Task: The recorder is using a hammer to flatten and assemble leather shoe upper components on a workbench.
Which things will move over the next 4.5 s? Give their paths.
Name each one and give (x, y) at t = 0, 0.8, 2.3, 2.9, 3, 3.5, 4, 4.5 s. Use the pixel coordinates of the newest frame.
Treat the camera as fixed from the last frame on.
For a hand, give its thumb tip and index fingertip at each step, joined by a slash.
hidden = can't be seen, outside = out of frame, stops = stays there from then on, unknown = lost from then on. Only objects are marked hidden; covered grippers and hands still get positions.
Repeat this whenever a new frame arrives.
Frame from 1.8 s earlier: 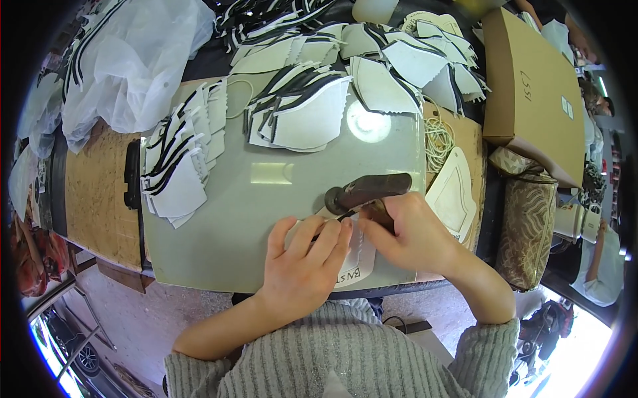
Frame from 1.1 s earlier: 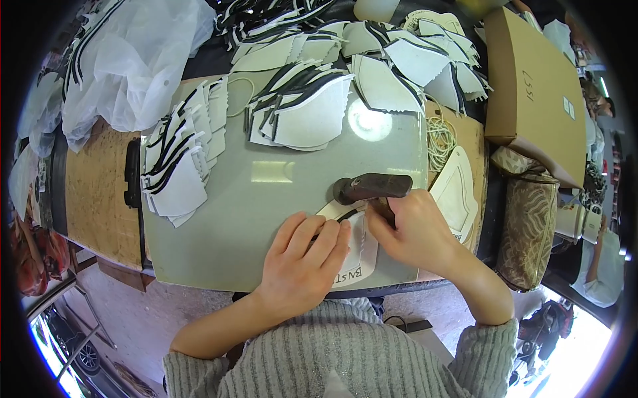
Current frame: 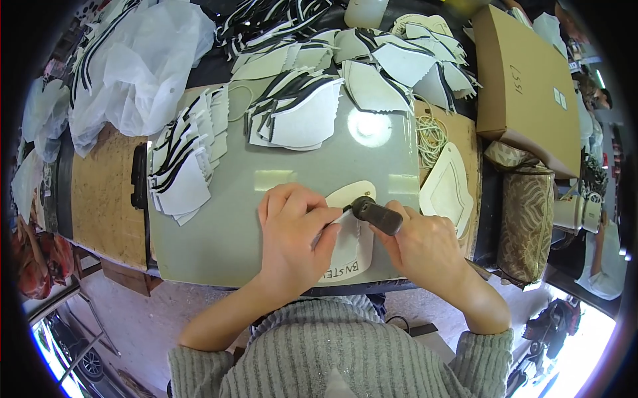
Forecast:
shoemaker's hammer with wooden handle: (381, 217) (394, 210) (380, 224) (383, 219) (388, 233) (397, 219) (378, 231) (381, 220)
left hand: (331, 229)/(337, 213) (334, 239)/(343, 218) (331, 249)/(339, 223) (323, 249)/(331, 228) (326, 250)/(332, 227) (328, 249)/(331, 228) (323, 247)/(327, 230) (326, 250)/(332, 225)
right hand: (378, 227)/(392, 222) (382, 226)/(400, 217) (379, 234)/(382, 225) (379, 235)/(385, 225) (372, 237)/(375, 226) (377, 227)/(379, 217) (372, 239)/(381, 232) (372, 235)/(377, 225)

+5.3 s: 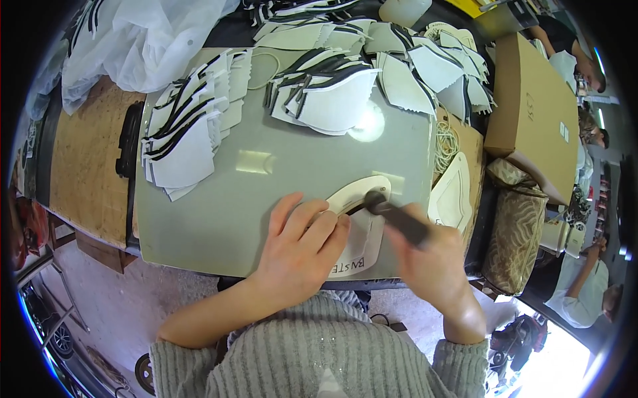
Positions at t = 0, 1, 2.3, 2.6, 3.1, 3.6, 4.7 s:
shoemaker's hammer with wooden handle: (399, 220) (375, 228) (378, 238) (363, 238) (356, 243) stops
cream template marked BNSTEVE3: (371, 241) (364, 252) (359, 254) (351, 260) (345, 266) (342, 266) (334, 262)
white leather piece with black trim: (356, 233) (348, 242) (338, 245) (333, 246) (326, 248) (322, 250) (314, 248)
left hand: (332, 245)/(341, 223) (325, 244)/(331, 230) (307, 248)/(316, 237) (309, 249)/(314, 240) (302, 250)/(307, 243) (306, 250)/(310, 238) (300, 245)/(287, 219)
right hand: (387, 229)/(390, 219) (373, 240)/(374, 228) (374, 252)/(380, 235) (369, 254)/(376, 239) (361, 251)/(376, 239) (356, 254)/(373, 237) (340, 252)/(356, 242)

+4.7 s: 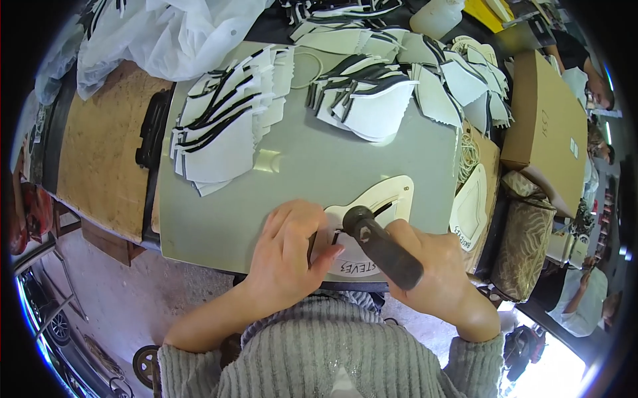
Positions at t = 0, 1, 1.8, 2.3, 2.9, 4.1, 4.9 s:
shoemaker's hammer with wooden handle: (384, 249) (445, 209) (454, 200) (459, 219) (466, 218) (390, 284) (439, 260)
cream template marked BNSTEVE3: (365, 265) (391, 242) (393, 239) (395, 237) (395, 239) (390, 234) (394, 239)
white leather piece with black trim: (347, 250) (366, 237) (363, 235) (366, 234) (375, 232) (372, 246) (367, 249)
left hand: (330, 246)/(325, 220) (330, 257)/(341, 233) (328, 245)/(329, 201) (333, 243)/(336, 201) (355, 232)/(368, 199) (358, 222)/(361, 215) (342, 255)/(339, 253)
right hand: (372, 254)/(388, 246) (415, 222)/(429, 218) (438, 212)/(436, 197) (451, 219)/(439, 232) (451, 222)/(453, 220) (398, 270)/(385, 249) (433, 246)/(425, 219)

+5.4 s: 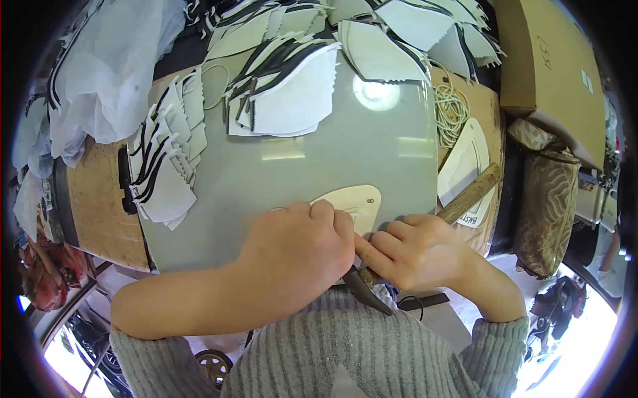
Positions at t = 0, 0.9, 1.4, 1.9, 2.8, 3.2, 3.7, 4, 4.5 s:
shoemaker's hammer with wooden handle: (369, 278) (351, 280) (350, 277) (350, 278) (370, 273) (408, 234) (387, 236) (381, 235) (380, 233)
cream template marked BNSTEVE3: (363, 216) (356, 218) (354, 224) (353, 219) (358, 222) (356, 244) (357, 248) stops
white leather piece with black trim: (355, 231) (346, 227) (323, 242) (330, 235) (330, 243) (341, 245) (341, 247) (337, 249) (335, 249)
left hand: (322, 243)/(319, 235) (313, 231)/(315, 224) (312, 219)/(311, 214) (315, 218)/(313, 215) (296, 247)/(319, 228) (310, 246)/(333, 230) (316, 241)/(330, 226) (313, 244)/(333, 227) (312, 245)/(323, 225)
right hand: (375, 255)/(357, 232) (360, 252)/(344, 227) (363, 252)/(344, 226) (360, 253)/(344, 227) (382, 255)/(352, 228) (415, 248)/(403, 225) (399, 250)/(405, 234) (397, 249)/(403, 235) (389, 246)/(397, 235)

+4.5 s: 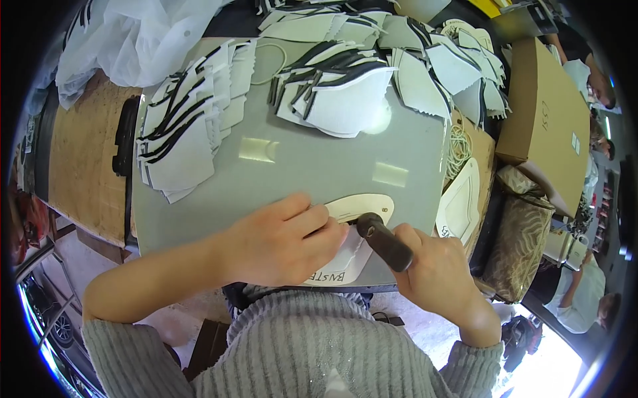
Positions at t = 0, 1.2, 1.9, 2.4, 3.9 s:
shoemaker's hammer with wooden handle: (385, 243) (401, 258) (392, 234) (418, 205) (408, 189)
cream template marked BNSTEVE3: (359, 254) (357, 253) (356, 248) (363, 230) (332, 251)
white leather piece with black trim: (343, 252) (332, 248) (333, 247) (350, 235) (182, 162)
left hand: (320, 245)/(336, 227) (314, 255)/(309, 244) (302, 247)/(299, 248) (346, 266)/(318, 257) (338, 89)/(327, 68)
right hand: (390, 255)/(401, 246) (377, 261)/(389, 250) (377, 248)/(386, 237) (410, 205)/(395, 221) (404, 186)/(387, 197)

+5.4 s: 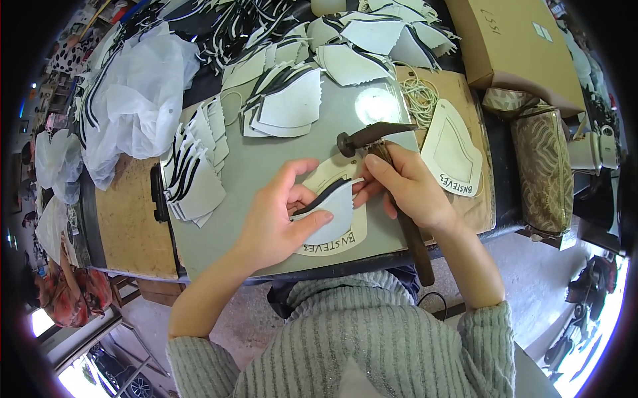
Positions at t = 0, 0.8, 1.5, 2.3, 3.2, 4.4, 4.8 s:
shoemaker's hammer with wooden handle: (382, 155) (364, 192) (363, 193) (378, 202) (372, 183) (378, 168) (373, 178)
cream template marked BNSTEVE3: (351, 227) (351, 227) (351, 227) (364, 225) (365, 215) (359, 227) (358, 228)
white leather piece with black trim: (327, 212) (320, 221) (320, 219) (336, 214) (344, 211) (340, 208) (336, 213)
left hand: (327, 216)/(314, 170) (305, 218)/(294, 173) (305, 219)/(299, 191) (334, 216)/(325, 188) (339, 215)/(333, 190) (332, 199)/(326, 190) (328, 196)/(321, 185)
right hand: (367, 156)/(361, 170) (352, 208)/(341, 203) (355, 208)/(347, 202) (388, 216)/(390, 197) (385, 196)/(391, 177) (371, 165)/(366, 189) (366, 176)/(354, 189)

